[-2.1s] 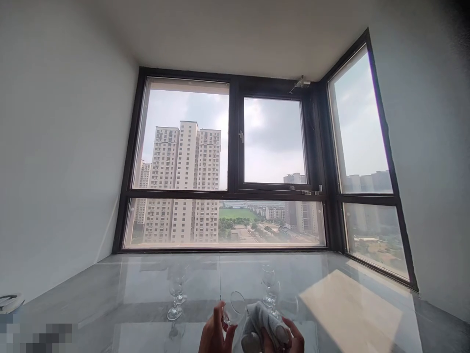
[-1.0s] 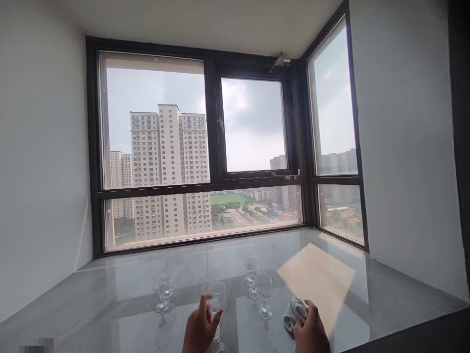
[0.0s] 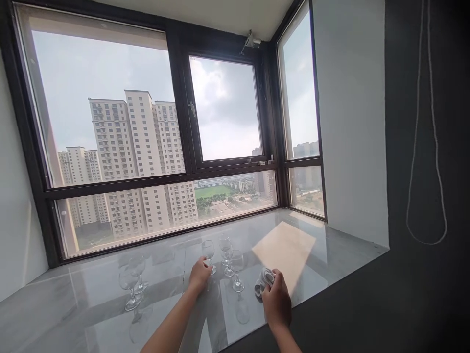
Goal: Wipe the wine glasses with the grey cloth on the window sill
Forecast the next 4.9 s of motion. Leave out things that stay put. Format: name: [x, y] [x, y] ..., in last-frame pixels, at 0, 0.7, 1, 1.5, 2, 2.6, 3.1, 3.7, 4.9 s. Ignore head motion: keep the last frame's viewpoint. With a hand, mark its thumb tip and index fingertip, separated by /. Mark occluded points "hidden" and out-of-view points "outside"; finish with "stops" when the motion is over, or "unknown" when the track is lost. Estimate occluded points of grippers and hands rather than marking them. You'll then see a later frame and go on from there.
grey cloth: [264, 283] [265, 285] [262, 289] [175, 278] [174, 283] [173, 282] [166, 282] [167, 288] [261, 283]
clear wine glass: [130, 287] [131, 284] [139, 282] [164, 286] [164, 292] [156, 295] [161, 296] [139, 293] [143, 291]
left hand: [210, 266]/[209, 261] [140, 289]/[130, 286] [144, 294]/[149, 292] [148, 302]/[160, 290] [146, 305]/[160, 287] [148, 290]/[154, 291] [156, 296]/[161, 302] [151, 289]/[147, 305] [153, 290]/[146, 307]
right hand: [273, 282]/[271, 271] [270, 282]/[273, 273] [266, 285]/[271, 277] [179, 275]/[181, 261] [173, 286]/[175, 271] [172, 276]/[183, 265] [167, 277]/[174, 268] [166, 292]/[171, 274] [262, 282]/[265, 272]

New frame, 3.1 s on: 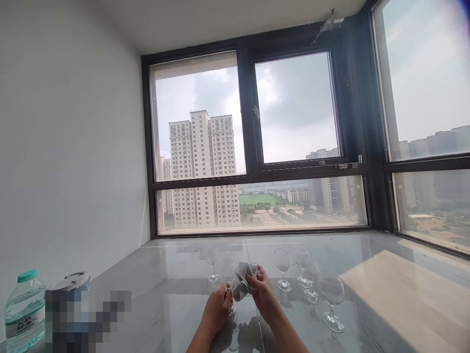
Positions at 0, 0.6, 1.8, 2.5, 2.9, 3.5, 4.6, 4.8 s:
grey cloth: [245, 278] [242, 285] [377, 331] [371, 326] [374, 330] [372, 327] [377, 332] [372, 330]
clear wine glass: [236, 290] [218, 280] [221, 279] [268, 285] [287, 276] stops
clear wine glass: [212, 262] [212, 262] [212, 262] [212, 262] [212, 262] hidden [269, 283] [268, 284]
left hand: [231, 289]/[234, 297] [228, 280]/[224, 294] [230, 281]/[222, 296] [276, 296]/[271, 305] [291, 292]/[290, 297] [235, 268]/[224, 257] [268, 300]/[272, 292] [265, 298]/[269, 289]
right hand: [248, 273]/[250, 266] [242, 288]/[244, 271] [379, 330]/[381, 315] [390, 335]/[380, 310] [391, 337]/[383, 311] [395, 338]/[383, 312] [392, 337]/[384, 316] [391, 337]/[383, 316]

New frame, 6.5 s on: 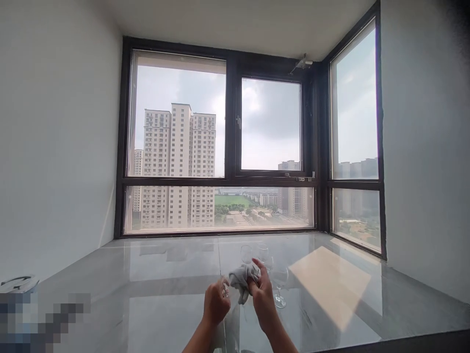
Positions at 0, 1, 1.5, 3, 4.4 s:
grey cloth: [244, 278] [266, 321] [308, 310] [304, 307] [304, 305]
clear wine glass: [232, 285] [223, 286] [236, 286] [242, 282] [205, 259]
left hand: [224, 290]/[228, 285] [223, 278]/[219, 272] [238, 289]/[232, 283] [234, 292]/[233, 294] [246, 298]/[249, 289]
right hand: [248, 274]/[253, 260] [276, 322]/[269, 294] [321, 312]/[313, 295] [311, 312]/[311, 293] [309, 306]/[309, 290]

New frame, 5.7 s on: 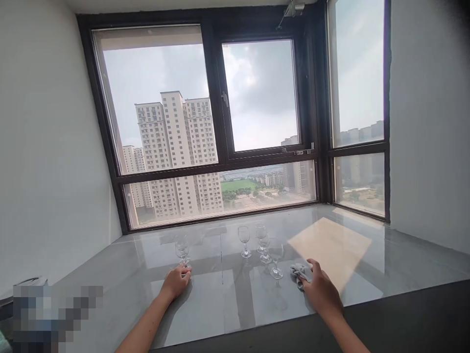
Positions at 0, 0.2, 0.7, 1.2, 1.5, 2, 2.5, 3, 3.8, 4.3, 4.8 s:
clear wine glass: [245, 240] [245, 240] [245, 240] [245, 240] [245, 240] [245, 240] [246, 239] [227, 260] [179, 271] stops
clear wine glass: [276, 259] [276, 259] [276, 259] [276, 259] [276, 259] [276, 259] [276, 259] [276, 259] [276, 259] [276, 257] [219, 255]
left hand: [188, 274]/[192, 271] [189, 274]/[192, 271] [189, 272]/[187, 272] [192, 278]/[192, 271] [192, 277]/[193, 269] [190, 281]/[189, 268] [252, 268]/[248, 255] [234, 301]/[234, 282] [219, 314]/[220, 297] [296, 291]/[285, 276] [232, 289]/[226, 275]

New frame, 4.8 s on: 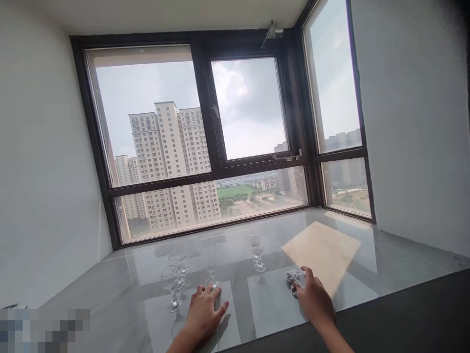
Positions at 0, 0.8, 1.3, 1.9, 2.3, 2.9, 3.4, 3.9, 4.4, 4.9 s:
grey cloth: [295, 281] [294, 280] [294, 279] [294, 280] [295, 280] [294, 279] [294, 280] [295, 282] [294, 282] [255, 285]
clear wine glass: [212, 267] [197, 258] stops
clear wine glass: [258, 255] [258, 255] [247, 257] [200, 269] stops
clear wine glass: [256, 246] [256, 246] [256, 246] [256, 246] [256, 246] [256, 246] [247, 254] [200, 289] [234, 267] [235, 271]
left hand: [226, 302]/[220, 287] [260, 294]/[250, 275] [265, 289]/[253, 271] [216, 289]/[206, 278] [212, 289]/[204, 278] [265, 278]/[257, 265] [259, 286]/[252, 270] [211, 327]/[211, 311] [235, 291]/[240, 290] [228, 290]/[233, 276]
right hand: [299, 279]/[301, 269] [299, 279]/[300, 268] [299, 280]/[299, 268] [299, 279]/[300, 269] [298, 280]/[300, 269] [300, 281]/[299, 269] [301, 282]/[299, 269] [298, 279]/[298, 270] [298, 281]/[297, 270] [262, 290]/[257, 273]

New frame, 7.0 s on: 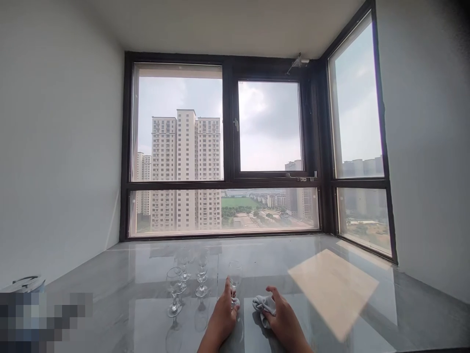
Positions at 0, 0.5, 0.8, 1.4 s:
grey cloth: [263, 309] [247, 319] [231, 319] [235, 309]
left hand: [235, 306]/[228, 277] [223, 296]/[230, 287] [200, 291]/[198, 281] [206, 288]/[196, 277]
right hand: [268, 309]/[265, 292] [257, 329]/[244, 292] [246, 337]/[227, 296] [246, 319]/[233, 290]

